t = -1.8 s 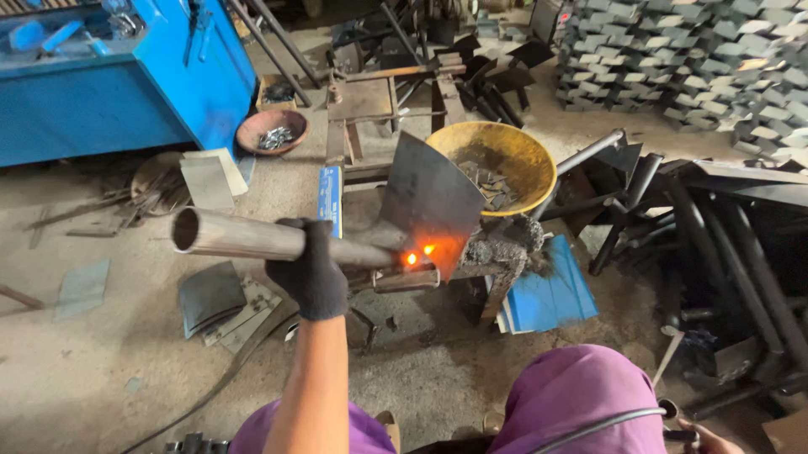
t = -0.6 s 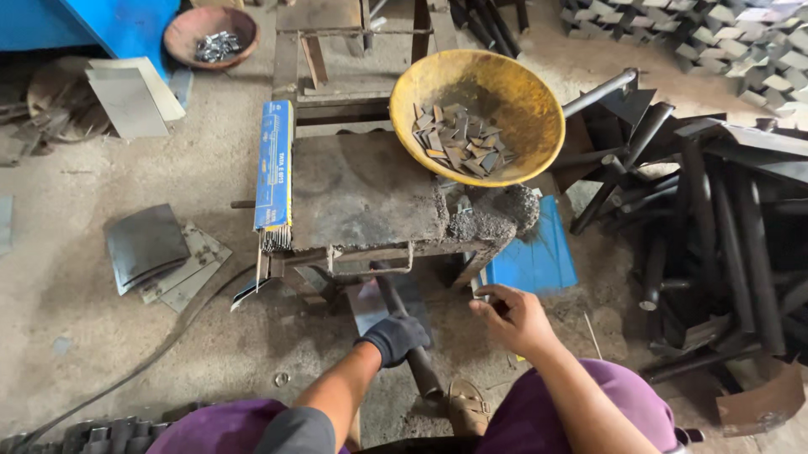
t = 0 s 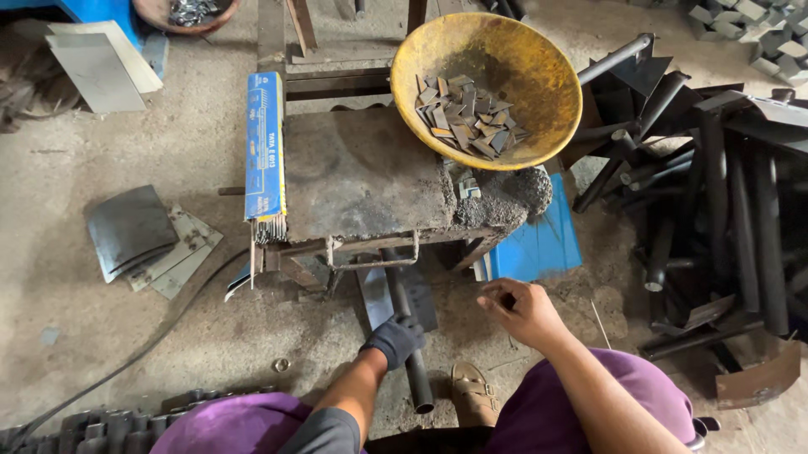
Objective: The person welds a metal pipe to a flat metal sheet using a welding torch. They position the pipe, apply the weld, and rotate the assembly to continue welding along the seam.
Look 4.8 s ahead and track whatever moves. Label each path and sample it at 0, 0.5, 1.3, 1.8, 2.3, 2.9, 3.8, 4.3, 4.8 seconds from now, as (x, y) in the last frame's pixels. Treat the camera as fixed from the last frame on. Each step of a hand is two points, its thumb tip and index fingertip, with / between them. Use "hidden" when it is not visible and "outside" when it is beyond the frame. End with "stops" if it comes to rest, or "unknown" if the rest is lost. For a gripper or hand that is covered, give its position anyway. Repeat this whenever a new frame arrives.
metal pipe with welded sheet blade (hoe): (401, 309) (404, 326) (399, 325) (405, 320) (405, 319) (406, 296) (408, 309) (409, 306) (411, 300)
left hand: (410, 345)/(415, 345) (435, 394)/(415, 388) (420, 392)/(399, 377) (429, 391)/(410, 379) (439, 385)/(418, 371) (434, 317)/(425, 326) (392, 310)/(408, 338) (437, 338)/(439, 351) (451, 332)/(448, 347)
right hand: (481, 301)/(488, 292) (473, 317)/(475, 301) (481, 331)/(484, 318) (474, 319)/(477, 307) (500, 324)/(500, 315) (509, 319)/(512, 310) (505, 321)/(509, 311) (503, 323)/(506, 314) (492, 321)/(496, 309)

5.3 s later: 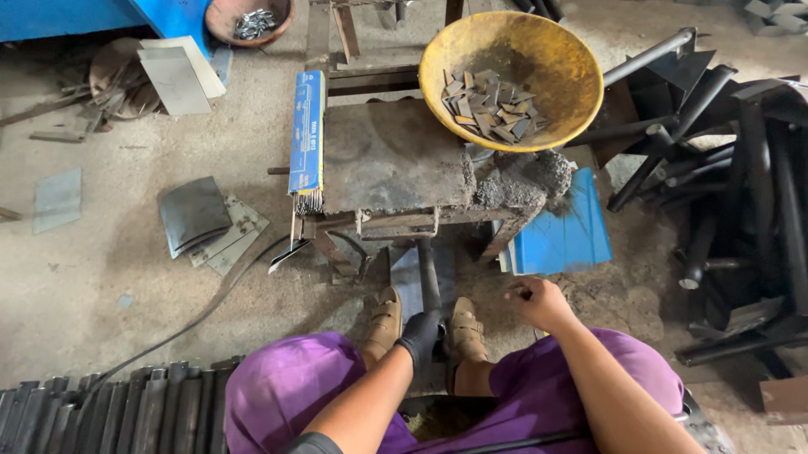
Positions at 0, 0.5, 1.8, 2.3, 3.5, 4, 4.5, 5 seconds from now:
left hand: (449, 311)/(448, 325) (448, 311)/(452, 322) (444, 375)/(462, 321) (443, 415)/(476, 355) (451, 407)/(460, 336) (386, 279)/(375, 280) (449, 326)/(447, 322) (441, 335)/(437, 330)

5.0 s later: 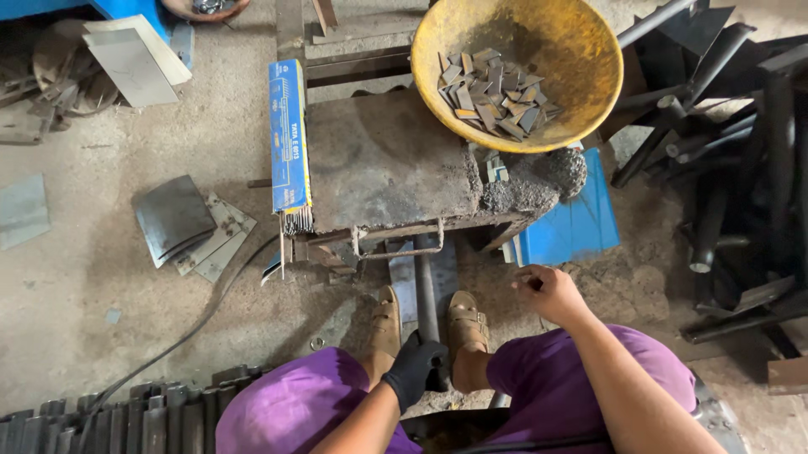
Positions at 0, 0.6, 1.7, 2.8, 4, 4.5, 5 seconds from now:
metal pipe with welded sheet blade (hoe): (424, 290) (425, 289) (431, 285) (434, 296) (440, 283) (435, 284) (435, 288)
left hand: (444, 344)/(440, 337) (448, 326)/(445, 325) (454, 321)/(445, 315) (465, 442)/(485, 370) (469, 316)/(456, 319) (469, 319)/(457, 322) (457, 323)/(450, 324)
right hand: (519, 287)/(521, 275) (524, 301)/(530, 292) (539, 314)/(541, 299) (534, 314)/(536, 299) (538, 316)/(541, 302) (536, 314)/(538, 299) (522, 313)/(525, 299)

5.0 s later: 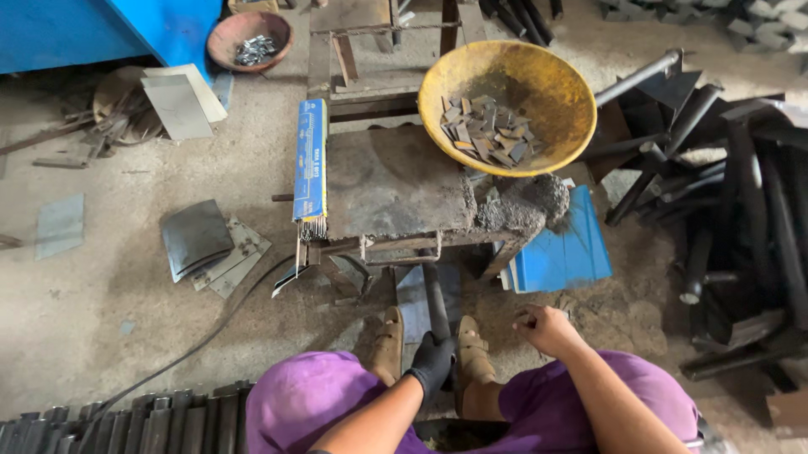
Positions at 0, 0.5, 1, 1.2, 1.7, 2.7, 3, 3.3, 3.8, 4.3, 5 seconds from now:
left hand: (454, 336)/(448, 339) (457, 331)/(448, 338) (462, 346)/(449, 342) (452, 350)/(435, 343) (460, 358)/(441, 347) (400, 346)/(408, 310) (439, 364)/(460, 344) (456, 351)/(464, 340) (454, 357)/(459, 344) (416, 349)/(421, 297) (427, 365)/(447, 351)

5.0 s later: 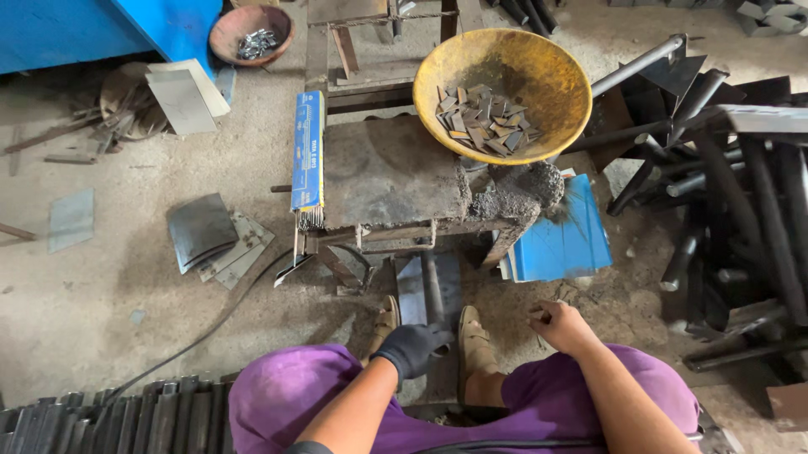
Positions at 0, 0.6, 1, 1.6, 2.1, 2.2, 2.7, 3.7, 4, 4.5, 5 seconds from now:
metal pipe with welded sheet blade (hoe): (432, 291) (434, 289) (434, 290) (435, 290) (428, 291) (431, 289) (437, 280) (424, 291) (428, 289) (444, 301) (457, 364)
left hand: (430, 352)/(450, 339) (433, 353)/(455, 337) (438, 353)/(455, 337) (431, 343)/(453, 314) (418, 348)/(436, 308) (431, 347)/(452, 321) (464, 344)/(467, 328) (427, 346)/(441, 330) (432, 341)/(443, 329) (444, 273)/(441, 259) (396, 226)/(391, 171)
right hand: (531, 323)/(532, 310) (532, 320)/(535, 307) (534, 322)/(536, 309) (529, 322)/(533, 311) (531, 324)/(535, 311) (531, 324)/(535, 311) (535, 325)/(537, 313) (700, 417)/(704, 395) (638, 400)/(652, 386) (646, 389)/(656, 379) (647, 396)/(654, 384)

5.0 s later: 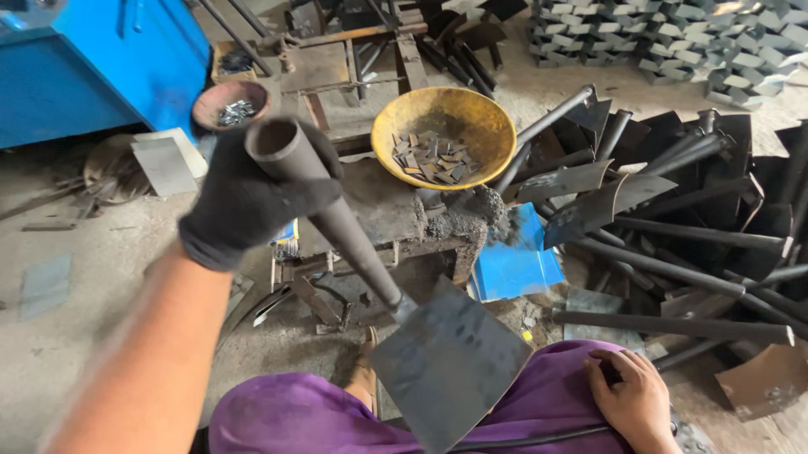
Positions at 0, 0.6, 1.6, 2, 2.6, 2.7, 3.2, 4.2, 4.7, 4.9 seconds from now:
metal pipe with welded sheet blade (hoe): (398, 306) (359, 242) (328, 219) (328, 224) (338, 201) stops
small flat metal piece: hidden hidden hidden hidden hidden hidden hidden (377, 245) (370, 250) (360, 256)
left hand: (337, 196)/(332, 161) (360, 206)/(372, 178) (329, 174)/(331, 147) (332, 183)/(332, 132) (312, 244)/(313, 252) (328, 244)/(327, 248) (334, 239)/(330, 239) (376, 255)/(378, 248) (371, 262)/(371, 256) (363, 267)/(364, 261)
right hand: (590, 365)/(594, 355) (579, 355)/(586, 345) (575, 351)/(584, 333) (574, 350)/(584, 334) (520, 281)/(532, 272) (495, 251)/(503, 241) (454, 176)/(457, 172) (452, 259)/(458, 241) unknown

